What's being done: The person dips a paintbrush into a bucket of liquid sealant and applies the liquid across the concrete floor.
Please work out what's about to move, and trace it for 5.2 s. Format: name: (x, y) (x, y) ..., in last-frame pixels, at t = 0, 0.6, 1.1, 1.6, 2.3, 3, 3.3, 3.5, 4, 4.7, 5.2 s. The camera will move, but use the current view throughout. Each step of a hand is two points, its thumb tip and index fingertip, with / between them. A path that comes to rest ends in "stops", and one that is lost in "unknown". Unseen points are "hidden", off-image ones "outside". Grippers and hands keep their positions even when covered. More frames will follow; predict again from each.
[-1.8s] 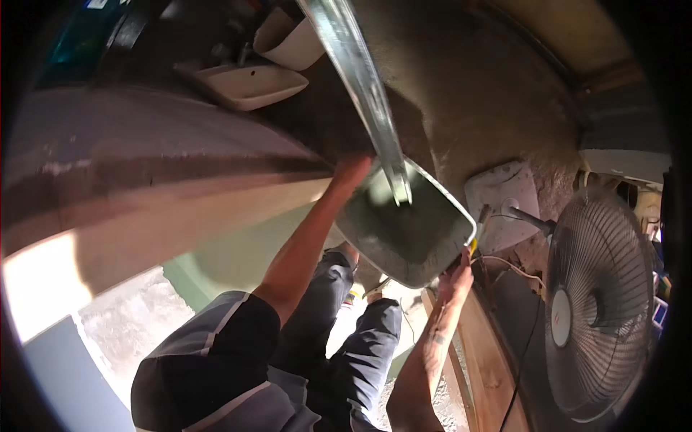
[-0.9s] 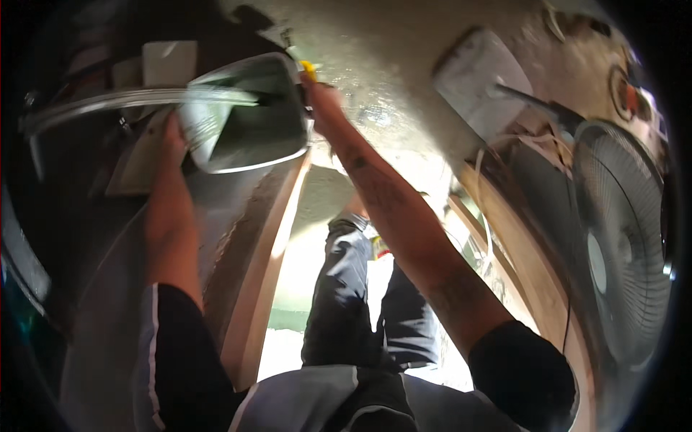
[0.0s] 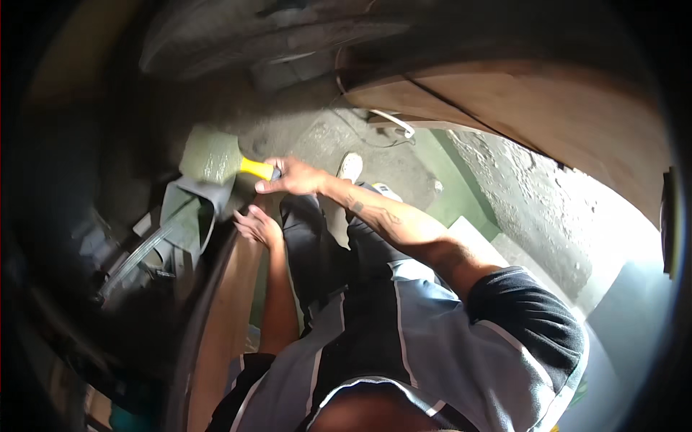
wide paintbrush with yellow handle: (229, 161) (441, 265) (426, 350) (375, 307) (327, 281) (302, 268) (314, 277) (319, 281) (323, 317) (163, 180) (82, 75)
small white lidded pail: hidden (391, 214) (391, 214) (391, 214) (391, 214) (387, 193) (373, 209) (356, 232) (343, 248) (304, 234) (150, 208)
left hand: (253, 209)/(234, 215) (235, 178)/(242, 184) (361, 158)/(346, 155) (374, 221)/(370, 205) (364, 212)/(370, 210) (391, 189)/(391, 186) (386, 200)/(386, 202) (369, 217)/(374, 220) (350, 253)/(349, 248) (302, 233)/(314, 237) (141, 214)/(171, 219)
right hand: (258, 192)/(262, 184) (411, 306)/(418, 285) (412, 343)/(414, 332) (375, 296)/(378, 289) (336, 266)/(336, 260) (319, 260)/(321, 253) (323, 268)/(323, 261) (328, 274)/(323, 264) (350, 307)/(349, 301) (215, 222)/(213, 224) (94, 110)/(92, 117)

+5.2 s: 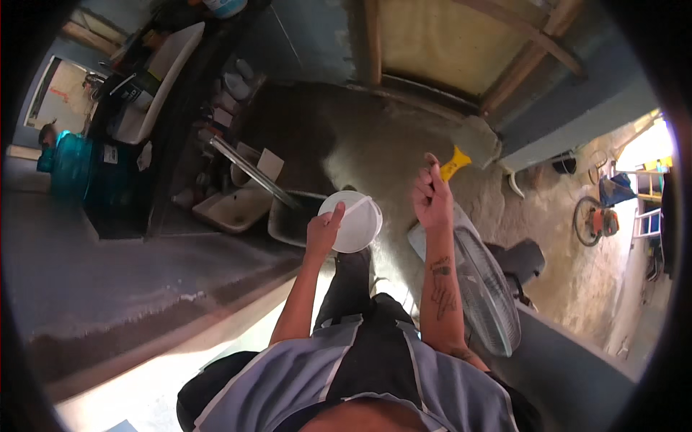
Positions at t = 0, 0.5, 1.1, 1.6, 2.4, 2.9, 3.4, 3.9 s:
wide paintbrush with yellow handle: (466, 152) (447, 133) (437, 161) (427, 81) (312, 72) (296, 196) (301, 212) hidden
small white lidded pail: (350, 220) (347, 132) (347, 104) stops
left hand: (341, 209)/(336, 232) (349, 124)/(347, 145) (350, 101)/(347, 109) (343, 192)/(341, 205) (363, 151)/(375, 181) (393, 175)/(403, 192) (402, 171)/(415, 182) (390, 148)/(411, 176)
right hand: (437, 171)/(428, 162) (429, 145)/(423, 141) (419, 172)/(416, 170) (412, 101)/(408, 102) (348, 73)/(344, 83) (304, 175)/(302, 171) (299, 211)/(297, 201) (320, 213)/(319, 207)

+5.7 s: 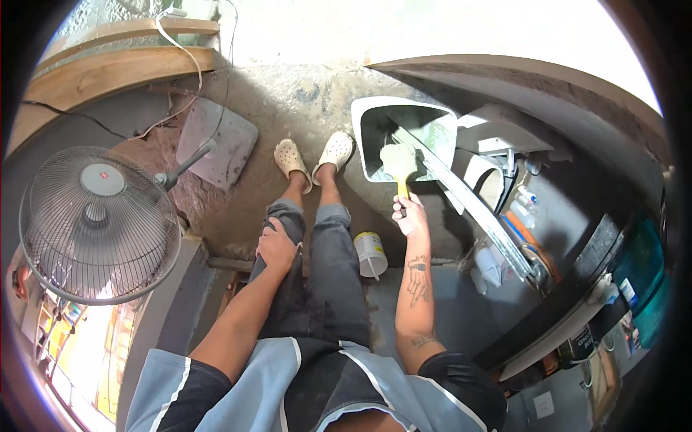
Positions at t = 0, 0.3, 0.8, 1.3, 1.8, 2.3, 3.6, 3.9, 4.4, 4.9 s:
wide paintbrush with yellow handle: (400, 170) (397, 170) (394, 167) (401, 172) (380, 75) hidden outside outside outside outside
left hand: (299, 245)/(269, 218) (298, 243)/(268, 216) (299, 244)/(269, 217) (299, 239)/(272, 218) (304, 196)/(269, 174) (255, 59)/(231, 67) outside outside outside outside
right hand: (401, 194)/(402, 192) (391, 191)/(396, 199) (401, 185)/(391, 189) (400, 195)/(393, 191) (387, 115)/(372, 108) unknown

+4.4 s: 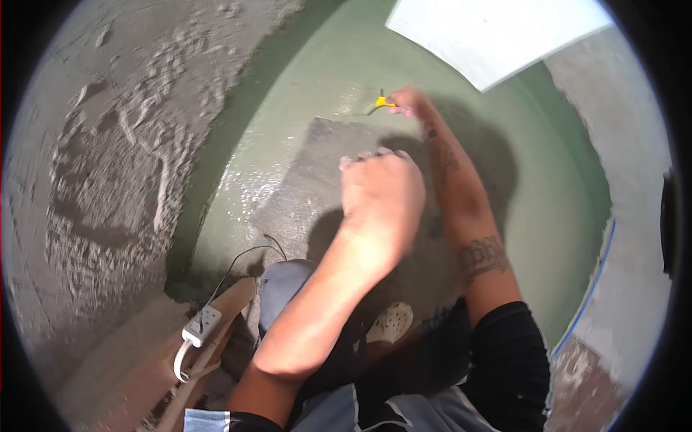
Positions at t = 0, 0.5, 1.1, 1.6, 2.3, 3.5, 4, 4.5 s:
wide paintbrush with yellow handle: (376, 104) (452, 155) (515, 212) (451, 171) (357, 98) hidden (441, 165) (433, 161)
left hand: (390, 180)/(389, 175) (387, 181)/(388, 169) (382, 163)/(385, 148) (402, 165)/(401, 151) (427, 153)/(426, 141) (451, 150)/(448, 144) (377, 87)/(367, 84) (416, 103)/(401, 97)
right hand: (390, 106)/(392, 108) (440, 128)/(439, 130) (521, 212)/(523, 215) (459, 190)/(462, 185) (367, 110)/(371, 112) (447, 158)/(457, 154) (456, 169)/(464, 173) (442, 173)/(441, 175)

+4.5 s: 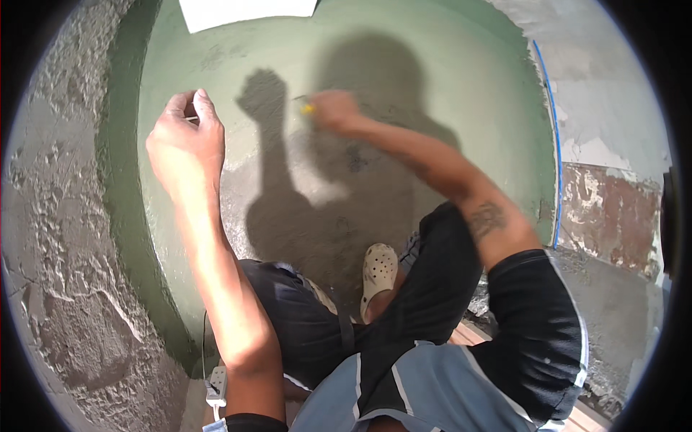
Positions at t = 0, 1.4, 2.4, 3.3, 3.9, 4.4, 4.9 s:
wide paintbrush with yellow handle: (304, 108) (197, 203) (330, 104) (265, 145) (358, 72) hidden hidden
left hand: (202, 94)/(195, 98) (274, 88)/(265, 99) (192, 101)/(184, 104) (220, 86)/(211, 85) (215, 95)/(203, 97) (199, 104)/(196, 107) (273, 87)/(263, 97)
right hand: (320, 111)/(321, 113) (211, 202)/(205, 200) (344, 102)/(356, 101) (273, 141)/(286, 133) (340, 87)/(341, 88) (207, 171)/(211, 167) (305, 78)/(311, 79)

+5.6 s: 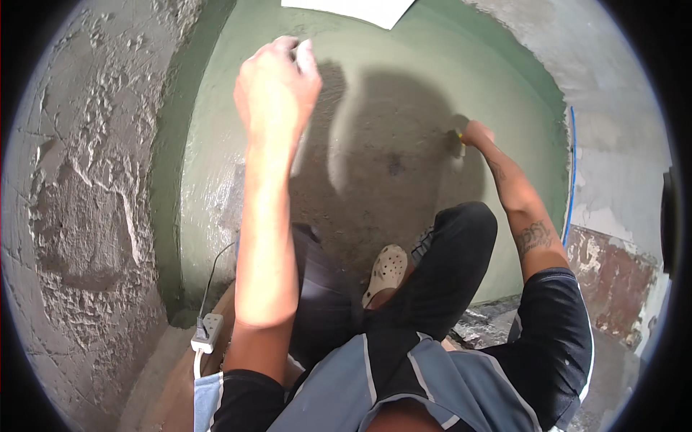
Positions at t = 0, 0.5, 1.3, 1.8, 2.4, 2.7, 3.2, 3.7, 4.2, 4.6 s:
wide paintbrush with yellow handle: (458, 139) (332, 103) (574, 346) outside (435, 423) (439, 426) outside outside outside outside
left hand: (305, 45)/(292, 45) (323, 48)/(310, 49) (372, 104)/(369, 94) (413, 108)/(409, 102) (392, 97)/(384, 93) (384, 97)/(376, 91) (405, 113)/(399, 107) (413, 119)/(407, 115) (420, 115)/(414, 109) (436, 121)/(427, 114)
right hand: (465, 138)/(470, 134) (348, 105)/(357, 113) (541, 383)/(539, 371) outside (423, 430)/(427, 431) (421, 409)/(421, 412) outside outside outside outside

